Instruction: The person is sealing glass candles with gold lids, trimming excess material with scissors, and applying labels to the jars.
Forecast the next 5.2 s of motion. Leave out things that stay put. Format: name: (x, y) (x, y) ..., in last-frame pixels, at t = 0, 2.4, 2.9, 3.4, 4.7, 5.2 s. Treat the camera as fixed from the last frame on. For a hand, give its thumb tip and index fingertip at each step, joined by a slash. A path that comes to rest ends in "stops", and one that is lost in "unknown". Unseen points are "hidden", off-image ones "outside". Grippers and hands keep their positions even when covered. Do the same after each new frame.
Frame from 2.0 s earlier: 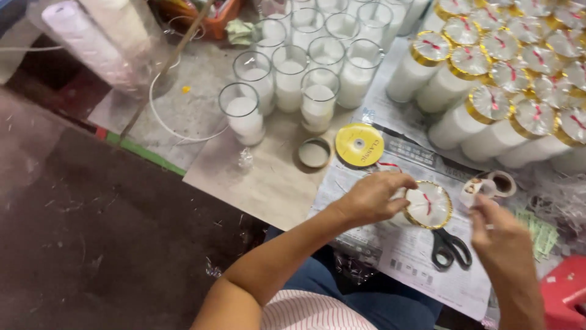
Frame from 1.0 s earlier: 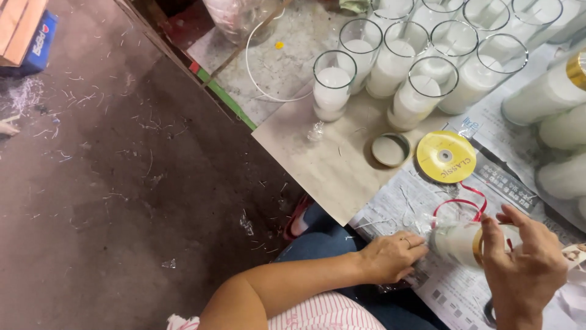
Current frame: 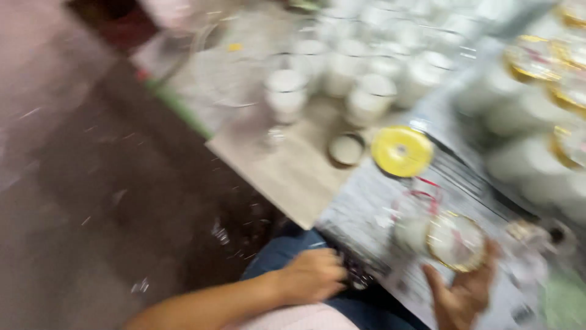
white glass candle with gold-rimmed cover: (441, 238) outside (494, 19) (500, 16) stops
right hand: (428, 267)/(490, 245) outside (490, 21)/outside (497, 163)/(487, 160) (367, 263)/(364, 253) (359, 262)/(364, 249)

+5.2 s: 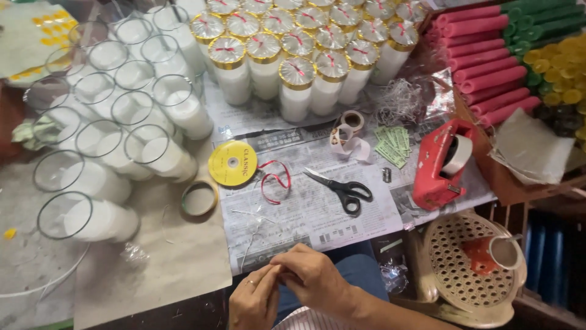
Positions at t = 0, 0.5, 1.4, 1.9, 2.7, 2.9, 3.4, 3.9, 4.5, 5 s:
open glass jar candle: (89, 220) (89, 220) (89, 220) (89, 220) (89, 220) (89, 220) (89, 220) (89, 220) (89, 216) (159, 228)
clear plastic scrap: (259, 218) (259, 218) (259, 218) (259, 218) (259, 218) (260, 215) (258, 195) (256, 176) stops
left hand: (275, 280)/(279, 265) (276, 275)/(277, 263) (271, 265)/(275, 256) (269, 244)/(275, 246) (286, 238)/(284, 240) (264, 216)/(258, 215) (252, 177)/(237, 160) (235, 180)/(229, 169) (120, 209)/(48, 233) (201, 231)/(134, 217)
right hand: (280, 272)/(273, 261) (276, 279)/(267, 264) (283, 263)/(272, 248) (274, 254)/(276, 245) (291, 245)/(295, 241) (313, 234)/(318, 233) (333, 209)/(337, 185) (339, 203)/(339, 185) stops

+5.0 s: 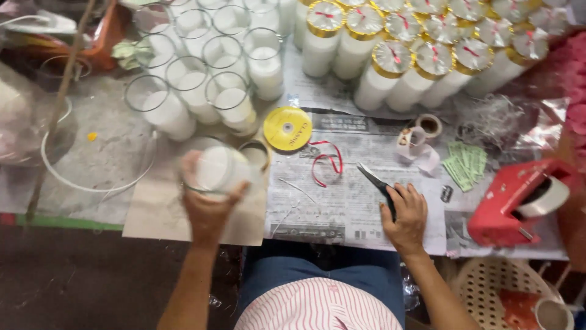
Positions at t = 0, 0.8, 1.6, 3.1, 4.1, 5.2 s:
open glass jar candle: (218, 171) (359, 180) (359, 180) (352, 214) (344, 224) (330, 197)
small razor blade: (446, 193) (447, 193) (446, 191) (383, 224) (405, 173) (394, 196)
curled red ribbon: (327, 162) (298, 157) (291, 165) stops
left hand: (252, 186)/(200, 155) (315, 203)/(304, 162) (298, 206)/(297, 190) (345, 194)/(360, 202) (334, 203)/(352, 206) (340, 211)/(331, 173)
right hand: (381, 203)/(387, 187) (437, 197)/(440, 189) (442, 194)/(450, 195) (392, 229)/(388, 225) (407, 177)/(408, 177) (400, 200)/(400, 197)

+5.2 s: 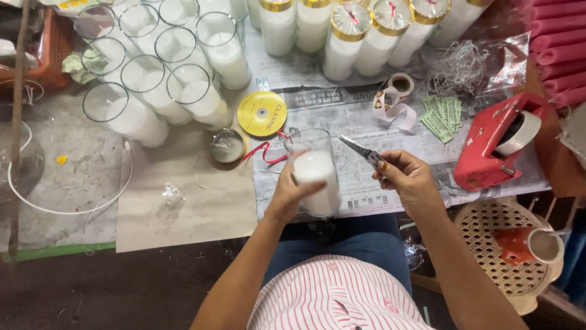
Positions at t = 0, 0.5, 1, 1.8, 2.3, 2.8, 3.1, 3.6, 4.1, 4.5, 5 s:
open glass jar candle: (314, 174) (335, 179) (338, 180) (338, 179) (333, 153) (336, 146) (335, 149) (336, 147) stops
small razor blade: (375, 160) hidden hidden hidden (410, 154) (403, 155) stops
green paper label: hidden hidden hidden hidden hidden hidden hidden (440, 129) (365, 167) (350, 162) (396, 182)
left hand: (326, 185)/(311, 151) (332, 205)/(327, 155) (334, 207)/(331, 157) (331, 201)/(335, 155) (336, 180)/(319, 132) (336, 178)/(323, 131) (317, 180)/(306, 147) (260, 177)/(253, 156) (338, 186)/(330, 155) (333, 178)/(309, 149) (350, 176)/(330, 145)
right hand: (381, 163)/(381, 160) (362, 156)/(359, 163) (365, 162)/(366, 175) (365, 172)/(367, 180) (416, 160)/(413, 153) (409, 150)/(409, 147) (431, 136)/(439, 130) (443, 124)/(444, 127) (374, 171)/(369, 163) (369, 170)/(366, 166) (411, 192)/(411, 185)

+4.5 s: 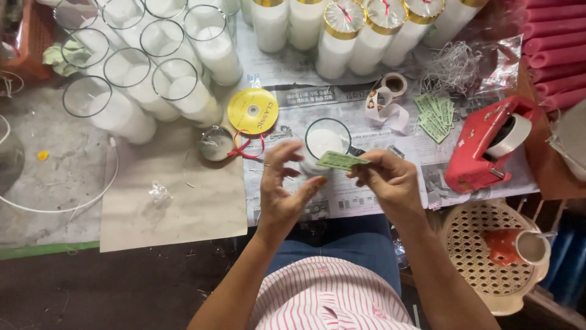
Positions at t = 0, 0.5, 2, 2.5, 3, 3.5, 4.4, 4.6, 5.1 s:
open glass jar candle: (326, 145) (326, 143) (314, 156) (320, 162) (319, 159) (324, 161) (321, 160) (320, 162) (316, 156)
green paper label: (342, 161) (388, 182) (318, 177) (322, 184) (323, 181) (327, 182) (331, 179) (332, 178) (335, 172)
left hand: (324, 178)/(300, 148) (341, 176)/(322, 143) (326, 182)/(316, 151) (331, 191)/(320, 155) (331, 187)/(320, 150) (336, 191)/(322, 157) (317, 177)/(318, 153) (319, 180)/(320, 154) (330, 178)/(318, 149)
right hand: (360, 170)/(357, 166) (402, 192)/(403, 186) (504, 180)/(503, 182) (509, 168)/(509, 168) (455, 183)/(454, 186) (349, 181)/(359, 186) (501, 178)/(501, 176) (503, 175)/(501, 176) (494, 189)/(494, 194)

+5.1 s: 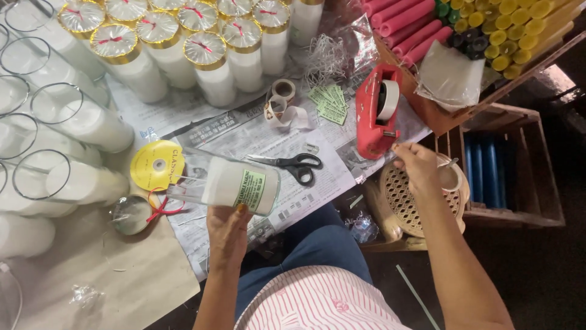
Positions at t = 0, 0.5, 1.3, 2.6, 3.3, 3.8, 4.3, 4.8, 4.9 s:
open glass jar candle: (229, 182) (227, 181) (223, 190) (247, 170) stops
green paper label: (251, 190) (257, 181) (259, 177) hidden hidden hidden hidden hidden hidden
sticker roll with loose backing strip: (281, 97) (281, 97) (281, 97) (275, 96) (271, 88) (272, 88) (269, 93) stops
small round sticker: hidden hidden hidden hidden (257, 97) (261, 95) (261, 98) (227, 160) (228, 167)
left hand: (245, 199)/(228, 175) (263, 198)/(226, 171) (256, 209)/(208, 184) (232, 133)/(236, 123) (262, 111)/(264, 108) (261, 111)/(265, 107) (239, 114)/(245, 100) (224, 179)/(230, 159) (227, 184)/(233, 162)
right hand: (394, 144)/(397, 148) (300, 195)/(296, 203) (258, 195)/(271, 204) (270, 115)/(269, 114) (265, 108)/(264, 106) (277, 106)/(275, 104) (267, 95)/(263, 91) (237, 158)/(232, 150) (237, 165)/(236, 160)

